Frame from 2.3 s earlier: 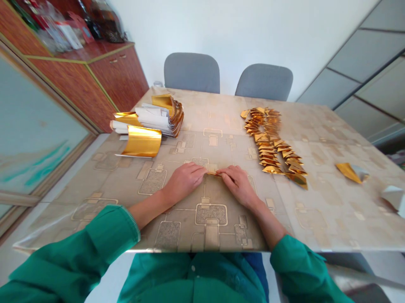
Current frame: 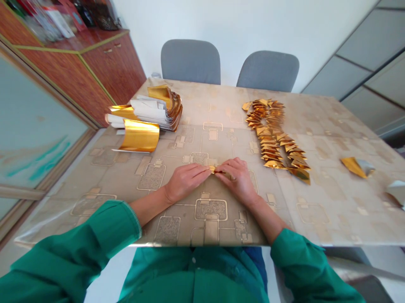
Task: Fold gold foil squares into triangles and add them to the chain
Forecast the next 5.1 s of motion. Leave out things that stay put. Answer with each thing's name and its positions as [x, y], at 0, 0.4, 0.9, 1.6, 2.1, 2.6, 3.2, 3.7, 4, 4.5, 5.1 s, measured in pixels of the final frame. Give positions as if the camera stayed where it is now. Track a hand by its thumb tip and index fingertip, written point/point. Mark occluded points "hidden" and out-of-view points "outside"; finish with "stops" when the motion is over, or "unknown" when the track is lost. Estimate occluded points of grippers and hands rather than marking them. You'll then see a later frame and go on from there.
small folded gold foil triangle: [212, 169] [213, 171] [215, 170] [214, 173] [214, 175] [215, 174] [207, 171] [206, 174] [204, 173] [210, 174] [217, 165]
left hand: [206, 175]/[213, 174] [207, 173]/[210, 173] [207, 171]/[209, 171] [208, 171]/[209, 171] [211, 174]/[210, 175] [210, 176]/[214, 173] [198, 172]/[201, 171] [196, 174]/[202, 171] [191, 173]/[198, 170] [205, 170]/[202, 170] [213, 162]/[212, 161]
right hand: [215, 173]/[215, 173] [219, 169]/[219, 173] [225, 168]/[222, 169] [224, 169]/[221, 168] [219, 174]/[216, 172] [223, 174]/[220, 171] [232, 173]/[226, 171] [212, 175]/[209, 173] [210, 174]/[210, 173] [213, 175]/[213, 168] [222, 165]/[217, 168]

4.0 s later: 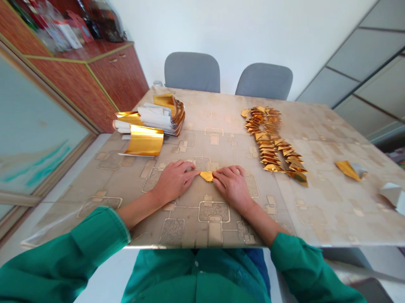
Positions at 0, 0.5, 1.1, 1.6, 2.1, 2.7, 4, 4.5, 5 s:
small folded gold foil triangle: [206, 176] [212, 177] [219, 168] [220, 162] [217, 164] [219, 166] [218, 168] stops
left hand: [194, 177]/[201, 173] [207, 174]/[205, 174] [216, 166]/[214, 164] [221, 171]/[222, 170] [220, 167]/[216, 170] [221, 172]/[218, 162] [217, 173]/[215, 170] stops
right hand: [213, 177]/[212, 176] [215, 178]/[215, 172] [224, 168]/[219, 171] [227, 167]/[221, 163] [223, 169]/[218, 161] [222, 173]/[217, 164] [224, 171]/[221, 169] stops

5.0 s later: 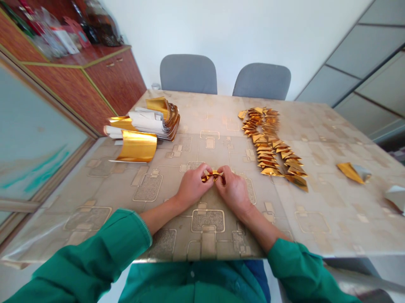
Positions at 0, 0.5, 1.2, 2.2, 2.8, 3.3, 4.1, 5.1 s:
small folded gold foil triangle: [214, 175] [214, 175] [252, 180] [284, 188] [272, 176] stops
left hand: [211, 178]/[211, 176] [210, 177]/[212, 176] [209, 173]/[212, 168] [209, 175]/[213, 175] stops
right hand: [221, 177]/[217, 175] [220, 176]/[218, 175] [262, 180]/[261, 178] [294, 190]/[291, 189] [282, 177]/[282, 179] [279, 180]/[278, 180] [270, 187]/[270, 182] [300, 193]/[300, 195]

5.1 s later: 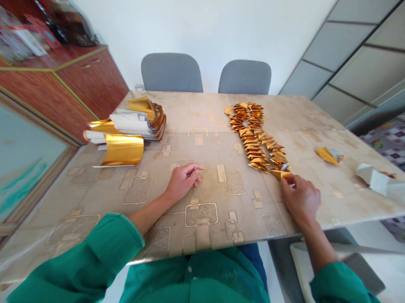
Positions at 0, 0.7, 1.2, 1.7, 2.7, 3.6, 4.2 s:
gold foil square with white back: [282, 173] [282, 174] [284, 178] [202, 177] [197, 173] stops
left hand: [198, 171]/[203, 171] [199, 171]/[203, 170] [176, 163]/[179, 160] [184, 166]/[189, 163] [189, 175]/[190, 169] [193, 177]/[197, 169] [191, 172]/[192, 167]
right hand: [285, 179]/[285, 181] [294, 174]/[293, 171] [292, 176]/[291, 176] [214, 165]/[210, 159] [203, 169]/[204, 172] [206, 164]/[206, 164] [207, 169]/[205, 170]

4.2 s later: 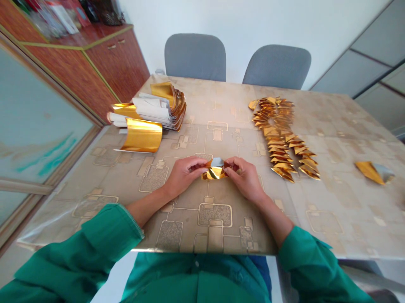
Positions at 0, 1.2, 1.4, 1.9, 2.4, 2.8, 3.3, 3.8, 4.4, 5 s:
gold foil square with white back: [215, 170] [210, 171] [205, 169] [205, 172] [211, 174] [211, 169] [212, 164] stops
left hand: [208, 168]/[210, 163] [203, 163]/[203, 169] [196, 157]/[199, 159] [186, 155]/[196, 155] [197, 191]/[210, 180] [207, 184]/[205, 179] [204, 168]/[205, 154] [204, 171]/[208, 158] [209, 181]/[216, 175] [206, 178]/[208, 177]
right hand: [225, 168]/[223, 168] [211, 179]/[211, 170] [212, 182]/[212, 183] [213, 193]/[207, 192] [225, 189]/[215, 185] [219, 185]/[218, 185] [219, 166]/[218, 163] [220, 164]/[220, 156] [219, 170]/[215, 169] [226, 169]/[224, 168]

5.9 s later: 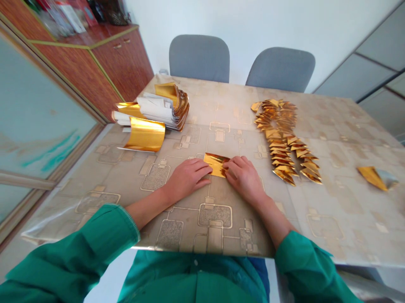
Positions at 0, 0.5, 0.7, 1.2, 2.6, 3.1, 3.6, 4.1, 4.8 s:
left hand: [211, 181]/[212, 172] [212, 170]/[212, 168] [214, 179]/[214, 166] [212, 168]/[213, 165] [211, 160]/[212, 146] [209, 163]/[216, 148] [210, 174]/[211, 173] [210, 173]/[210, 171] [213, 175]/[217, 172]
right hand: [226, 171]/[222, 170] [218, 177]/[218, 168] [220, 172]/[219, 169] [224, 168]/[222, 170] [224, 164]/[229, 166] [219, 174]/[217, 176] [222, 177]/[220, 175] [224, 172]/[223, 172] [223, 165]/[223, 159]

